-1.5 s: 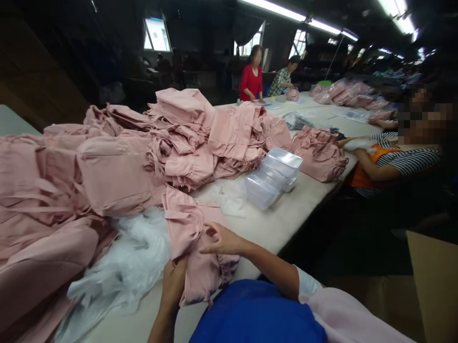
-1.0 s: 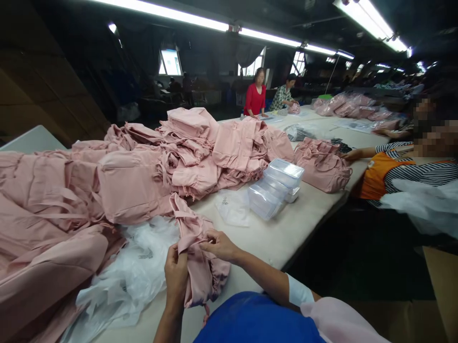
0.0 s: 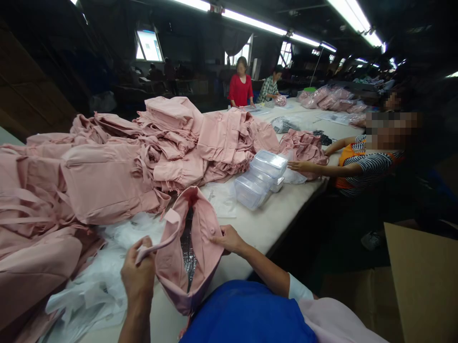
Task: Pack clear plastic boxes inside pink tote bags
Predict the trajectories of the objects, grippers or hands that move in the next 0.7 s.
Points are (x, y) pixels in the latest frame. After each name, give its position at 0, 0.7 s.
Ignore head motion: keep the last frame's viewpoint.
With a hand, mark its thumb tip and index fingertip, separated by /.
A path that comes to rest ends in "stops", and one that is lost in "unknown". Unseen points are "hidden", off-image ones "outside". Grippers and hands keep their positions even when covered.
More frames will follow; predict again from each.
left hand: (151, 242)/(146, 239) (201, 249)/(203, 242)
right hand: (208, 241)/(214, 241) (205, 253)/(211, 257)

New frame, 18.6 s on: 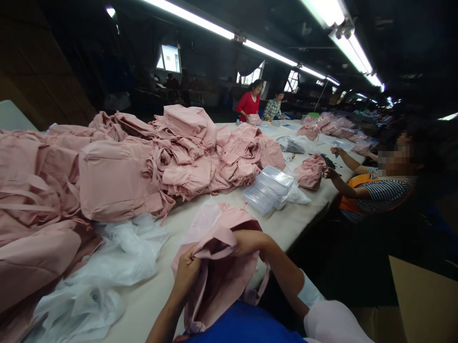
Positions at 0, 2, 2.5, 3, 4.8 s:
pink tote bag: (218, 262) hidden hidden (202, 255) (175, 270)
clear plastic box: (276, 180) (276, 174) (257, 254) (263, 240) (169, 266)
right hand: (233, 259)/(229, 256) (275, 185)/(279, 168) (273, 239)/(251, 246) (272, 232)/(271, 223) (186, 262)/(189, 268)

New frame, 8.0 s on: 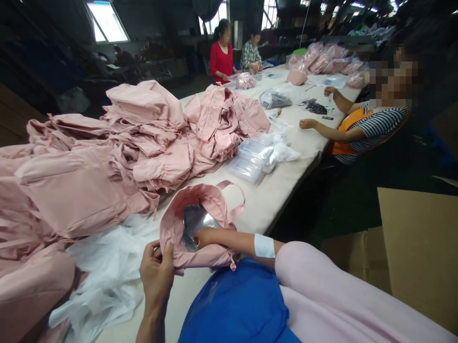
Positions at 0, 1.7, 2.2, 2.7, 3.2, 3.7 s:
pink tote bag: (198, 227) (192, 236) (202, 232) (204, 240) (200, 242) (191, 230)
clear plastic box: (197, 225) (191, 231) (204, 229) (207, 243) hidden hidden
left hand: (175, 243)/(169, 245) (173, 254)/(173, 249) (178, 248)/(178, 255) (193, 238)/(195, 237) (194, 242)/(194, 250) (184, 224)/(188, 228)

